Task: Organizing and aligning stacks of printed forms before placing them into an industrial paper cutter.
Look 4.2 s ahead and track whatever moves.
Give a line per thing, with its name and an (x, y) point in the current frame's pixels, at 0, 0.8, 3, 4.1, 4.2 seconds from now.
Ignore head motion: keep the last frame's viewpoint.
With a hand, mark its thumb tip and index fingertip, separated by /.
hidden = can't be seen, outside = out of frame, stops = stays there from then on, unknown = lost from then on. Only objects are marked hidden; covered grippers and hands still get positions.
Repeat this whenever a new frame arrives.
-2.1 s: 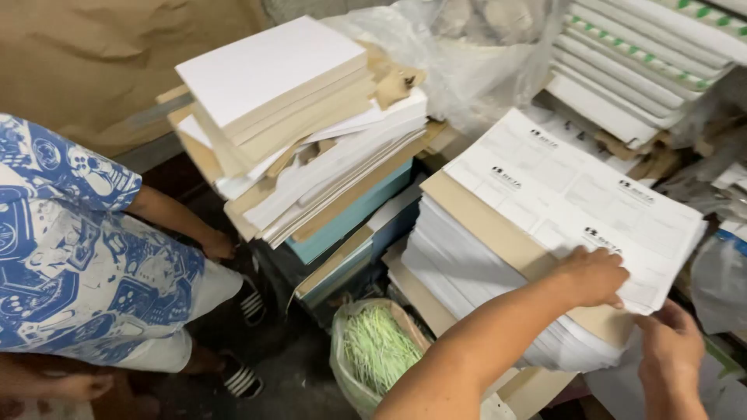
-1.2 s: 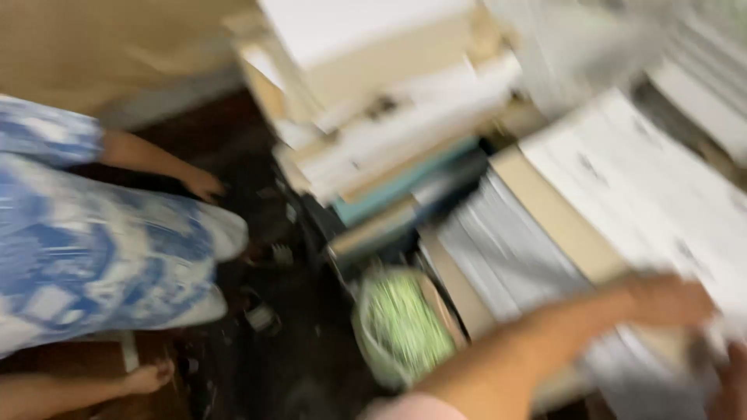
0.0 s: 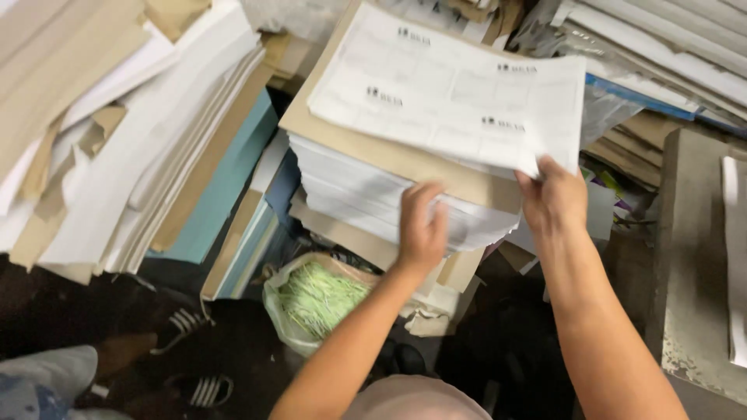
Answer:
off-white stack of printed forms: (449, 93) (566, 214) outside outside outside
left hand: (443, 204)/(442, 186) (393, 173)/(401, 157) (392, 240)/(398, 232) outside outside
right hand: (546, 157)/(550, 140) (646, 310)/(655, 286) outside outside outside

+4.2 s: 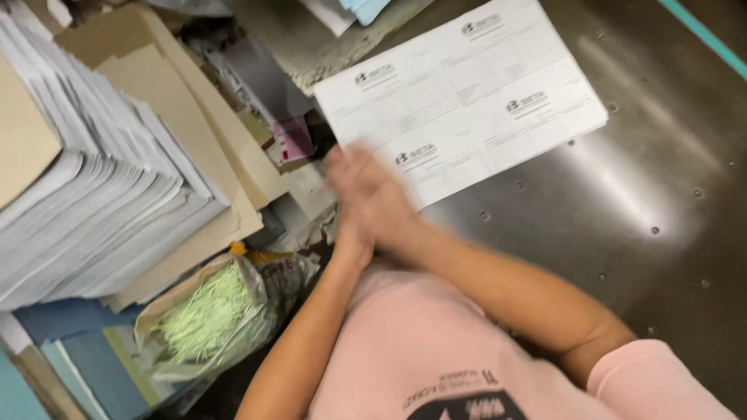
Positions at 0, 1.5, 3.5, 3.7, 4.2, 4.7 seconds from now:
off-white stack of printed forms: (459, 99) (666, 140) stops
tan cardboard sheets: (23, 134) (23, 134) (97, 87) outside outside outside
left hand: (361, 192)/(366, 185) (77, 224)/(32, 201) (107, 146)/(89, 135) (87, 163)/(76, 157) (46, 321)/(39, 322) outside
right hand: (363, 173)/(350, 164) (339, 213)/(337, 207) (158, 52)/(182, 61) (15, 73)/(58, 124) (118, 128)/(116, 108) (77, 150)/(43, 131)

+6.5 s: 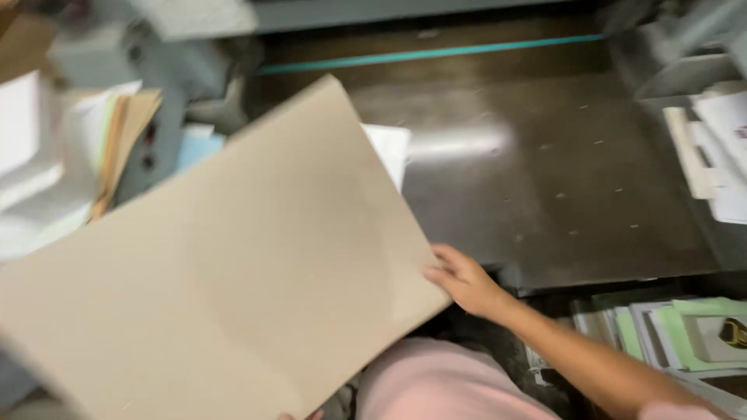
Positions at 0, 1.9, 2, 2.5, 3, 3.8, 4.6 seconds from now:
tan cardboard sheets: (222, 274) outside outside stops
right hand: (427, 268)/(419, 250) outside (455, 1)/outside (388, 228)/(381, 236) (366, 258)/(360, 252) outside outside

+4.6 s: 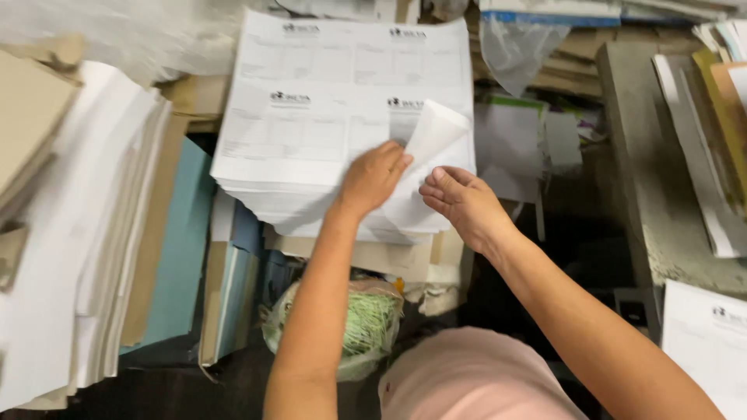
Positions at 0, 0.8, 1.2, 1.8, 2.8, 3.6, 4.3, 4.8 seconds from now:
white stack of printed forms: (348, 103) (506, 208) outside outside outside outside outside outside
left hand: (407, 158)/(400, 162) (300, 249)/(355, 226) (576, 316)/(574, 290) outside outside outside outside outside
right hand: (439, 169)/(433, 171) (613, 259)/(598, 245) outside unknown

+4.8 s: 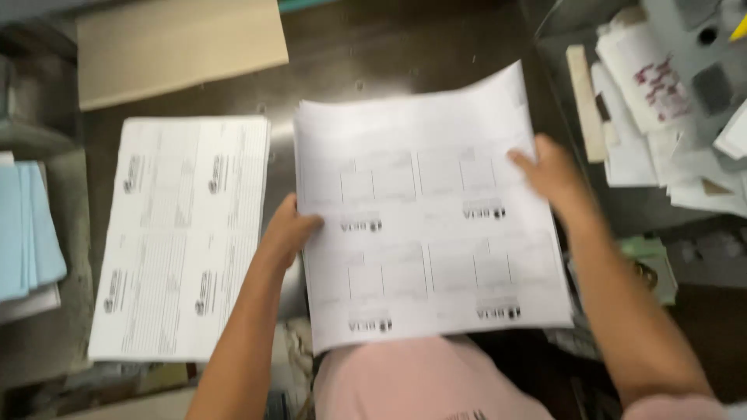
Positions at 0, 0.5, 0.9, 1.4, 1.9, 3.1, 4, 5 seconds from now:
white stack of printed forms: (426, 216) (419, 183) (441, 154) (450, 188) (459, 193) (429, 180) (447, 173) (415, 217)
left hand: (322, 212)/(311, 203) (280, 177)/(293, 175) (268, 198)/(234, 161) (236, 202)/(222, 173) (243, 221)/(224, 193) (349, 98)/(332, 101) (378, 242)/(371, 225) (340, 178)/(338, 167)
right hand: (507, 163)/(524, 146) (556, 152)/(549, 135) (614, 154)/(633, 99) (656, 142)/(668, 98) (671, 167)/(676, 122) (471, 261)/(465, 252) (569, 259)/(539, 247) (473, 159)/(489, 154)

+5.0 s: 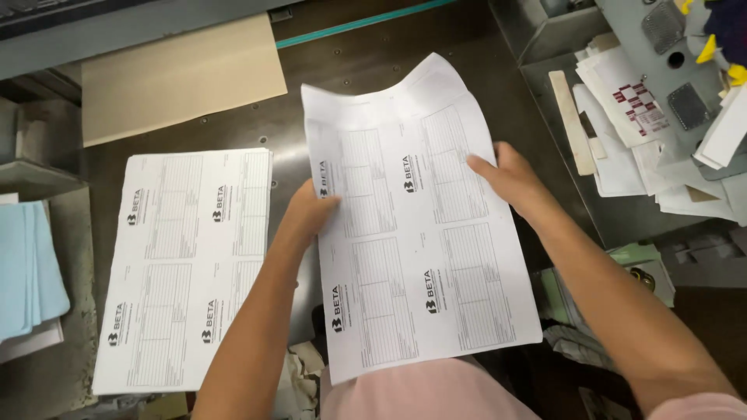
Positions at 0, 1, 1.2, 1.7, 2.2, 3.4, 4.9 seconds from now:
white stack of printed forms: (414, 228) (418, 120) (416, 193) (421, 162) (414, 196) (428, 222) (440, 209)
left hand: (335, 196)/(333, 185) (226, 208)/(229, 185) (194, 241)/(166, 203) (213, 245)/(201, 216) (230, 269)/(227, 249) (375, 289)/(383, 278) (314, 197)/(292, 186)
right hand: (467, 164)/(482, 157) (626, 78)/(605, 73) (646, 91)/(623, 50) (639, 85)/(613, 61) (623, 133)/(623, 71) (402, 118)/(410, 102) (544, 183)/(541, 160)

